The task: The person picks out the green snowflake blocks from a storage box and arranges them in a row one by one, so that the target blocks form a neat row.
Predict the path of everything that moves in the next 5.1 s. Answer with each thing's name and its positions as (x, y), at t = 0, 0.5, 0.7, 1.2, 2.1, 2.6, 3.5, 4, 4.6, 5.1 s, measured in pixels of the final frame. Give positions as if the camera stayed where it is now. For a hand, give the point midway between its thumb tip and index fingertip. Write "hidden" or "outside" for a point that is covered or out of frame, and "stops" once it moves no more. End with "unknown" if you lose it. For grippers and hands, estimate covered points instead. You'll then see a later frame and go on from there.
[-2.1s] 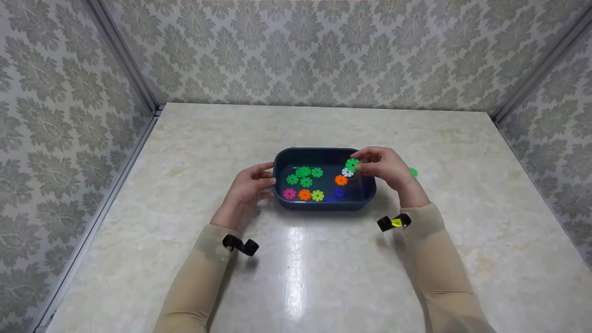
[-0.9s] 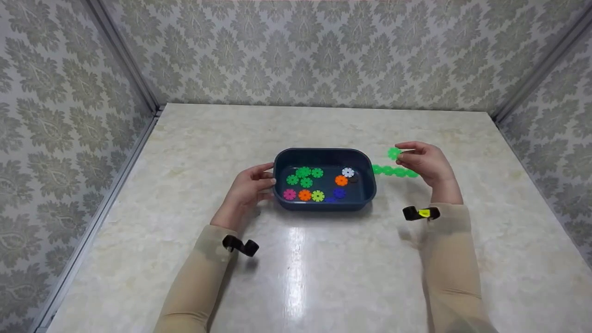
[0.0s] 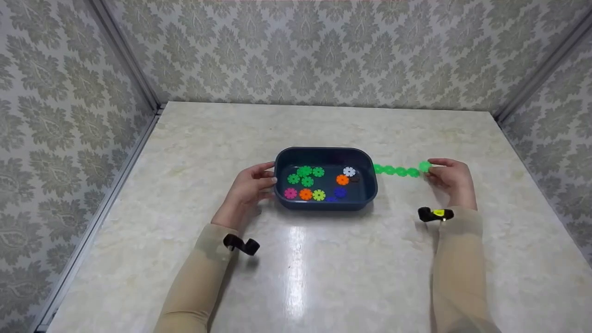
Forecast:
green snowflake block: (318, 172) (318, 172) (318, 172) (318, 172) (318, 172) (318, 172) (318, 172) (319, 173) (327, 182) (329, 184)
right hand: (423, 163) (424, 167) (424, 168) (424, 165) (400, 146) (378, 144) (320, 162) (312, 173) (318, 179) (322, 179)

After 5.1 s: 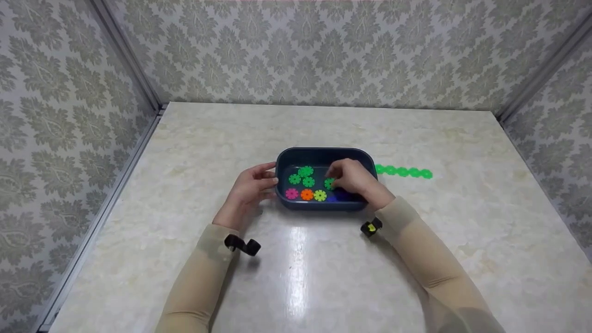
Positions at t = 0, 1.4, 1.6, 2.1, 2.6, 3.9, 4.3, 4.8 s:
green snowflake block: (330, 184) (362, 159) (371, 155) (393, 150) (413, 151) (440, 172) stops
right hand: (323, 180) (358, 156) (366, 152) (388, 147) (410, 147) (439, 169) (438, 169) (441, 165)

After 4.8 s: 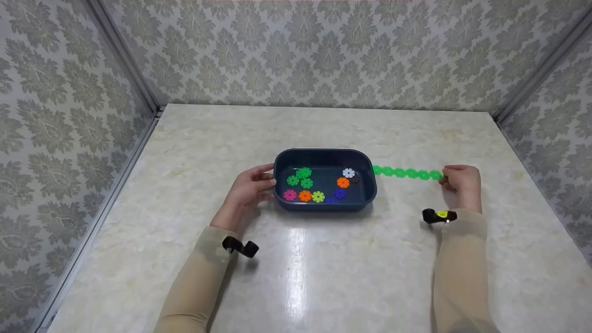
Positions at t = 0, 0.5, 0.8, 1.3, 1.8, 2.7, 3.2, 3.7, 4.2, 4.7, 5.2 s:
right hand: (439, 166) (435, 158) (428, 151) (407, 142) (376, 141) (317, 159) (303, 179) (308, 180) stops

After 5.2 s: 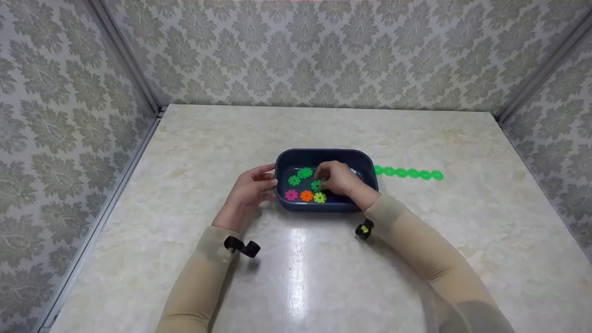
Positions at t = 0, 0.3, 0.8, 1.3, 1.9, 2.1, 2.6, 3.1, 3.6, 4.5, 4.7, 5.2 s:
green snowflake block: (316, 186) (318, 184) (332, 173) (351, 166) (378, 157) (388, 154) (415, 151) (440, 158) (449, 169) (450, 175) stops
right hand: (311, 182) (312, 179) (328, 169) (347, 163) (375, 152) (386, 150) (414, 148) (438, 155) (447, 168) (452, 170) (453, 171) (452, 165)

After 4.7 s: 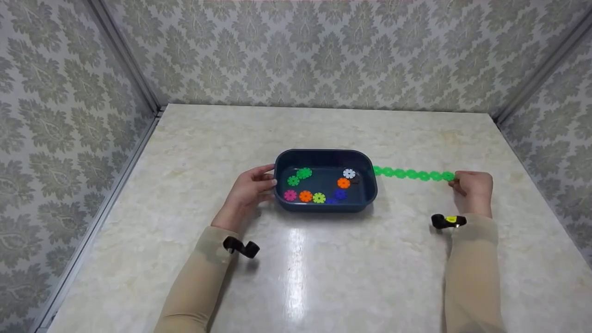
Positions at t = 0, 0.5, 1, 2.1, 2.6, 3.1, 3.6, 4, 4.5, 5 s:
green snowflake block: (307, 173) (307, 173) (307, 173) (307, 173) (307, 173) (307, 173) (313, 180) (316, 184) (319, 186) (323, 181)
right hand: (451, 172) (451, 165) (434, 151) (352, 146) (319, 155) (300, 166) (306, 175) (310, 182) (315, 182) (320, 178)

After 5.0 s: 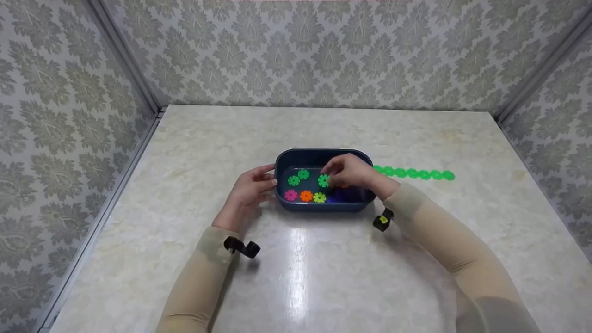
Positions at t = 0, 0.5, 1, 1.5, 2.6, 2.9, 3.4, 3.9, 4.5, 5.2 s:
green snowflake block: (324, 180) (334, 175) (352, 171) (377, 167) (435, 160) (453, 163) (463, 170) (462, 173) (460, 174) hidden
right hand: (320, 178) (332, 172) (350, 168) (375, 163) (431, 157) (448, 161) (460, 168) (461, 171) (463, 171) (447, 155)

